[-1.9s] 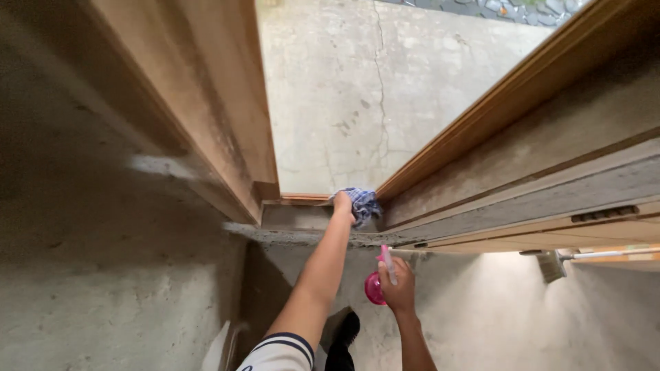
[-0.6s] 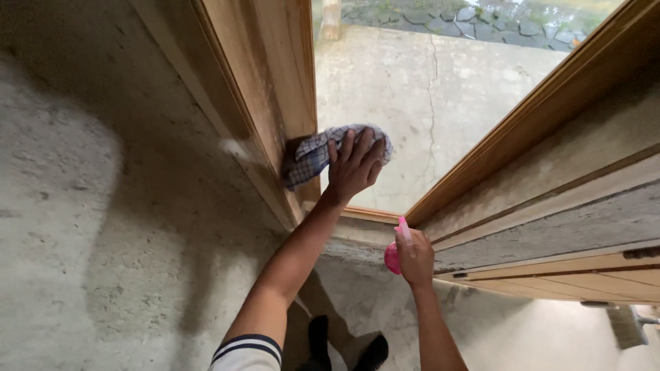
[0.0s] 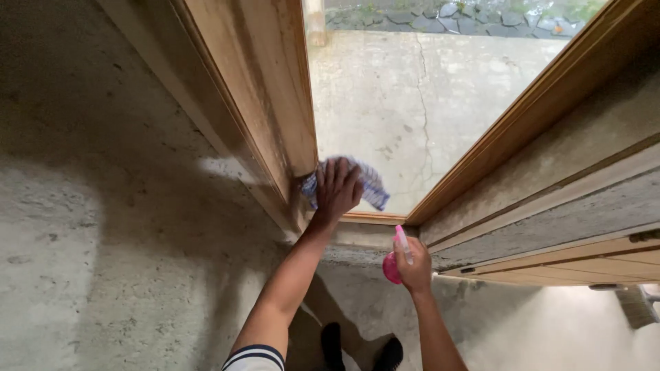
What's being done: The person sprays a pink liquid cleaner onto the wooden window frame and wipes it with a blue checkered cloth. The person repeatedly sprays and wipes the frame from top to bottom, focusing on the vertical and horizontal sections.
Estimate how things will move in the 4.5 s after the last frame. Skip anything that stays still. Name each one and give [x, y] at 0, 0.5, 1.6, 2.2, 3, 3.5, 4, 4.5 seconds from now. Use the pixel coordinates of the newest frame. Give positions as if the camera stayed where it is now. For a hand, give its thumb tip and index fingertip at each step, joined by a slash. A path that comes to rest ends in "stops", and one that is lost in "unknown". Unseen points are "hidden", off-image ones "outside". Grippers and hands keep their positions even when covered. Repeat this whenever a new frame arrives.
blue checkered cloth: [349, 182] [375, 161] [379, 226] [390, 251] [384, 227] [455, 246] [412, 248] [332, 232]
pink spray bottle: [395, 260] [396, 257] [400, 281] [421, 264] [443, 278] [423, 295] [417, 288] [417, 275]
left hand: [361, 181]/[358, 167] [399, 161]/[410, 148] [365, 221]/[363, 205] [352, 217]/[374, 212] [360, 214]/[361, 209] [428, 253]/[422, 240] [398, 245]/[392, 247] [331, 219]/[333, 226]
right hand: [394, 244]/[395, 242] [395, 240]/[402, 239] [403, 257]/[405, 256] [433, 238]/[425, 247] [445, 251]/[438, 254] [449, 253]/[437, 262] [425, 259]/[419, 259] [427, 246]/[418, 259]

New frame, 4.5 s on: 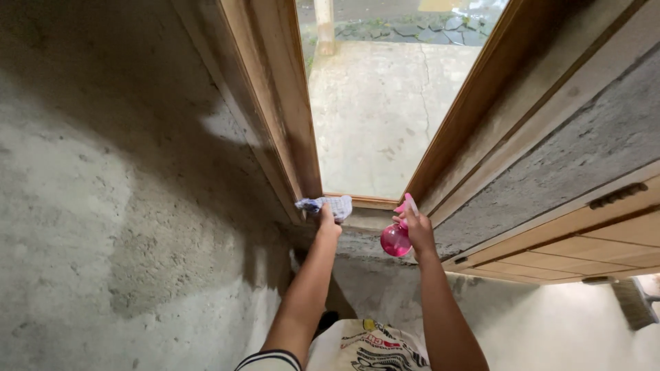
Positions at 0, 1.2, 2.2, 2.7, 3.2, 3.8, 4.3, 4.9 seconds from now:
blue checkered cloth: [327, 206] [346, 190] [388, 164] [379, 167] [326, 190] [381, 192] [331, 153] [364, 165]
pink spray bottle: [398, 232] [391, 224] [398, 220] [404, 218] [407, 222] [418, 222] [400, 213] [398, 215]
left hand: [326, 193]/[329, 202] [327, 177]/[337, 179] [367, 145]/[367, 150] [365, 153]/[366, 157] [307, 175]/[318, 177] [361, 173]/[372, 174] [366, 160]/[358, 151] [361, 174]/[367, 173]
right hand: [407, 204]/[400, 218] [395, 200]/[390, 213] [397, 196]/[394, 206] [408, 196]/[402, 207] [411, 200]/[406, 211] [425, 200]/[417, 211] [405, 191]/[397, 199] [401, 195]/[394, 204]

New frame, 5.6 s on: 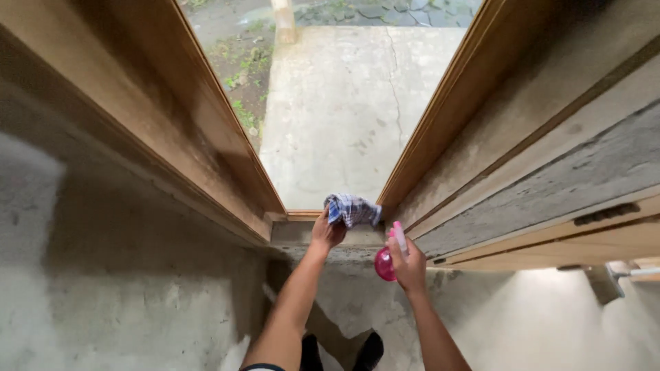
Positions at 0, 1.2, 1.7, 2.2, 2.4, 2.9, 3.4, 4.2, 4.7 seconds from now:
blue checkered cloth: [352, 209] [338, 200] [343, 190] [308, 158] [302, 164] [303, 130] [330, 177] [361, 170] [367, 168]
pink spray bottle: [390, 257] [372, 272] [378, 253] [386, 246] [382, 249] [370, 253] [383, 255] [399, 216] [398, 216]
left hand: [346, 222]/[350, 210] [326, 211]/[325, 205] [338, 205]/[333, 198] [316, 174]/[290, 151] [307, 181]/[291, 176] [314, 154]/[299, 148] [334, 190]/[322, 172] [362, 185]/[357, 169] [372, 186]/[364, 170]
right hand: [388, 240]/[388, 240] [372, 252]/[373, 258] [377, 232]/[379, 233] [383, 220]/[380, 222] [378, 223]/[375, 219] [366, 225]/[364, 221] [381, 233]/[387, 233] [407, 192]/[416, 184] [402, 194]/[413, 188]

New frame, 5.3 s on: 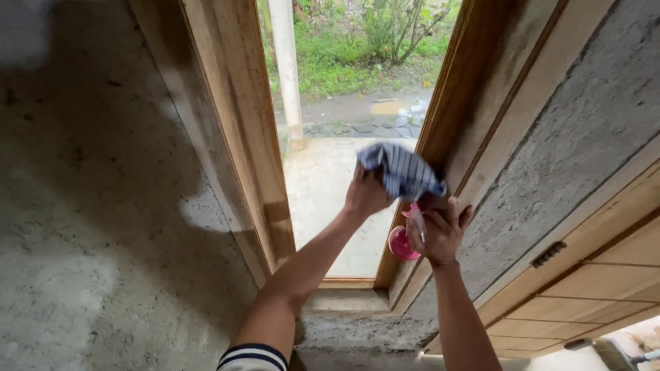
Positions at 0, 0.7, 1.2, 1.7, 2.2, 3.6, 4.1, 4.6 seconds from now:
blue checkered cloth: [402, 171] [385, 182] [409, 139] [412, 103] [401, 139] [305, 109] [386, 118] [314, 199]
left hand: [402, 188]/[389, 173] [392, 194]/[384, 181] [402, 165]/[393, 141] [417, 135]/[404, 104] [409, 162]/[400, 137] [317, 106]/[312, 101] [387, 142]/[375, 130] [297, 193]/[302, 184]

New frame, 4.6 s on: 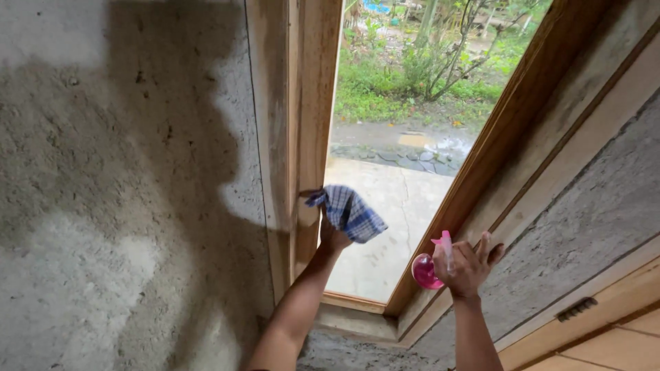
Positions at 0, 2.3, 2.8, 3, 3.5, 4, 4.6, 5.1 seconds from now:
blue checkered cloth: [349, 212] [445, 155] [403, 227] [442, 174] [388, 247] [475, 132] [397, 247] [411, 162]
pink spray bottle: [431, 264] [432, 270] [433, 269] [432, 271] [433, 271] [433, 273] [432, 276] [438, 280]
left hand: [334, 203]/[341, 196] [437, 172]/[439, 151] [407, 236]/[406, 219] [454, 188]/[446, 167] [393, 259]/[392, 245] [486, 164]/[478, 129] [398, 257]/[398, 241] [426, 182]/[409, 158]
right hand: [438, 245]/[444, 247] [440, 255]/[450, 257] [439, 250]/[449, 254] [441, 254]/[452, 259] [438, 254]/[449, 258] [441, 256]/[449, 261] [439, 259]/[447, 257] [445, 261]/[455, 266]

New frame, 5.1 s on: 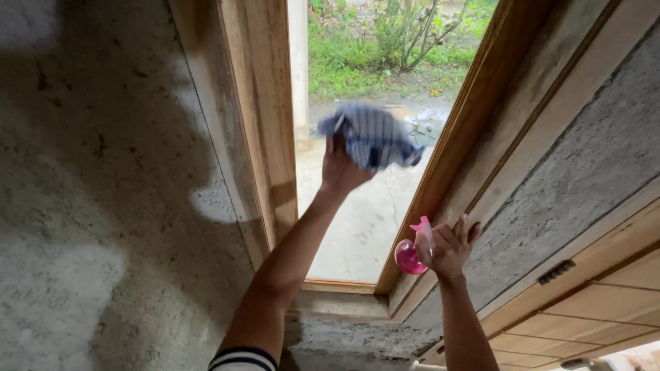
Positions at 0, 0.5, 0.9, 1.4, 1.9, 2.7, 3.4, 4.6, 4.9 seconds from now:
blue checkered cloth: [371, 136] [355, 162] [328, 183] [393, 121] [371, 259] [367, 237] [380, 222] [395, 149] [412, 142]
pink spray bottle: [414, 250] [413, 249] [414, 251] [414, 250] [415, 272] [377, 283] [381, 237] [309, 204] [310, 205]
left hand: [389, 155]/[368, 132] [335, 161]/[343, 163] [353, 174]/[339, 184] [403, 142]/[388, 122] [369, 266]/[368, 265] [361, 231]/[371, 233] [386, 255]/[377, 232] [316, 182]/[314, 177] [316, 184]/[316, 177]
right hand: [419, 232]/[429, 235] [421, 234]/[430, 239] [419, 230]/[430, 234] [421, 231]/[430, 236] [415, 246]/[417, 239] [403, 251]/[387, 255] [387, 235]/[377, 220] [368, 163]/[374, 140] [372, 142]/[392, 114]

